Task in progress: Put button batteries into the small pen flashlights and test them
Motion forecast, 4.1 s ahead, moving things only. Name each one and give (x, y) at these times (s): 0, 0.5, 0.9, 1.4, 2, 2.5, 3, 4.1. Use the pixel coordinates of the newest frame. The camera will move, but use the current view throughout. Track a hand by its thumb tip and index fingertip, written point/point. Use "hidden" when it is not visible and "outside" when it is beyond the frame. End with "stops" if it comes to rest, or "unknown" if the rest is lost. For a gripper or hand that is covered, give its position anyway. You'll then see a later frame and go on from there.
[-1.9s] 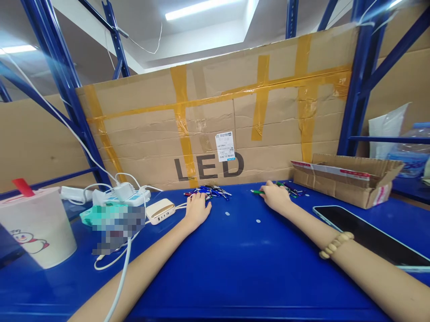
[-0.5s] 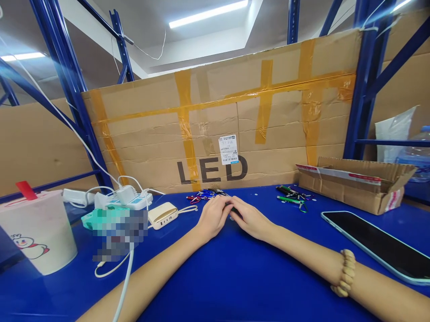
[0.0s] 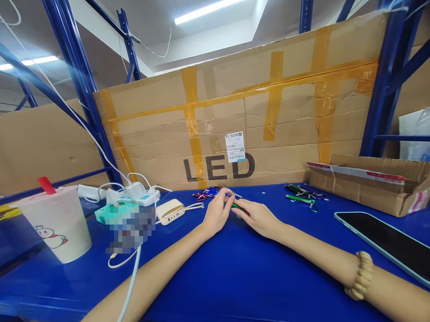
left hand: (233, 197)/(233, 197) (218, 190)/(223, 190) (215, 189)/(221, 191) (218, 190)/(226, 196) stops
right hand: (234, 209)/(226, 205) (232, 215)/(225, 203) (232, 217)/(226, 207) (231, 218)/(227, 212) (232, 213)/(226, 207) (232, 214)/(229, 213) (232, 214)/(230, 212) (232, 218)/(230, 215)

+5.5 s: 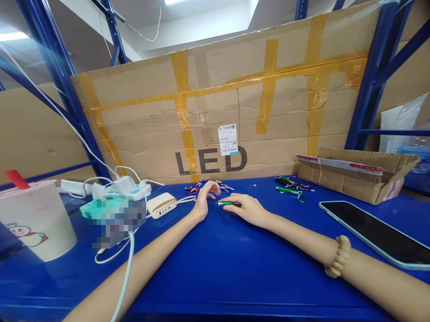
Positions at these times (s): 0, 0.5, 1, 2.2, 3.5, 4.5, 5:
left hand: (212, 183)/(219, 189) (211, 183)/(219, 189) (212, 183)/(220, 189) (213, 183)/(220, 189) (213, 183)/(219, 189) (202, 195)/(199, 192) (198, 193)/(194, 191)
right hand: (224, 206)/(218, 204) (223, 209)/(220, 206) (223, 206)/(222, 204) (224, 205)/(222, 203) (223, 207)/(219, 203) (272, 185)/(266, 186) (257, 191)/(251, 191)

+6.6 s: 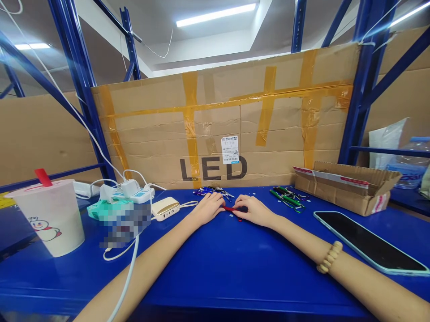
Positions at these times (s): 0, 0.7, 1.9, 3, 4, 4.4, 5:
red pen flashlight: (230, 209) (234, 207) (237, 207) (236, 208) (235, 207) (225, 201) (228, 204)
left hand: (226, 208)/(224, 207) (227, 207)/(225, 205) (228, 207)/(224, 206) (210, 186)/(226, 187) (209, 186)/(224, 190) (210, 188)/(224, 193) (214, 190)/(226, 195)
right hand: (234, 210)/(234, 214) (231, 207)/(228, 206) (230, 211)/(230, 211) (230, 211)/(228, 210) (230, 212)/(227, 209) (223, 209)/(220, 204) (223, 208)/(219, 203)

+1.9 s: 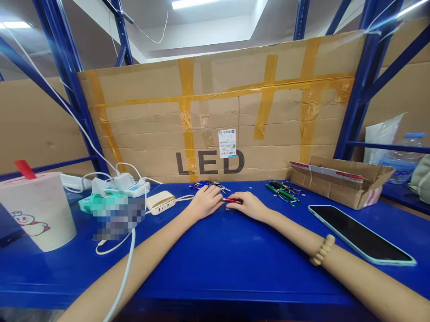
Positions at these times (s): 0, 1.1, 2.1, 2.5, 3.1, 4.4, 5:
red pen flashlight: (232, 200) (232, 202) (231, 201) (221, 195) (223, 197) (223, 201) (225, 203)
left hand: (224, 200)/(219, 200) (206, 179)/(222, 181) (204, 180)/(220, 184) (206, 182)/(220, 186) (210, 184)/(222, 189) stops
right hand: (226, 205)/(226, 205) (225, 205)/(224, 203) (225, 205)/(223, 203) (219, 203)/(216, 198) (219, 202)/(215, 197) (218, 206)/(217, 201) (220, 207)/(217, 203)

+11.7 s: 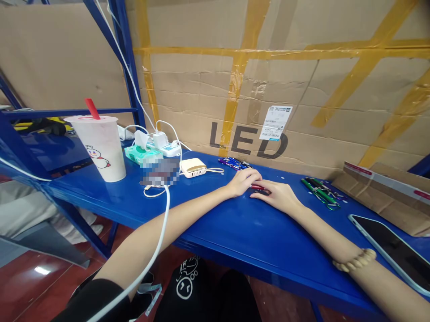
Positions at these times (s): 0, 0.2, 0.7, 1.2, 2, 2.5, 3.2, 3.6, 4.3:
red pen flashlight: (259, 188) (258, 188) (260, 187) (257, 186) (281, 179) (277, 189) (271, 180) (274, 184) (271, 185)
left hand: (258, 173)/(261, 183) (258, 173)/(260, 183) (261, 176)/(263, 182) (245, 172)/(250, 179) (276, 155)/(294, 163) (268, 153)/(286, 163) (262, 156)/(283, 164) (256, 155)/(275, 162) (255, 154)/(277, 162)
right hand: (251, 194)/(249, 186) (251, 193)/(249, 186) (253, 190)/(249, 185) (252, 189)/(247, 183) (274, 183)/(267, 179) (268, 191)/(262, 186) (264, 182)/(261, 179) (265, 184)/(261, 182) (265, 187)/(258, 180)

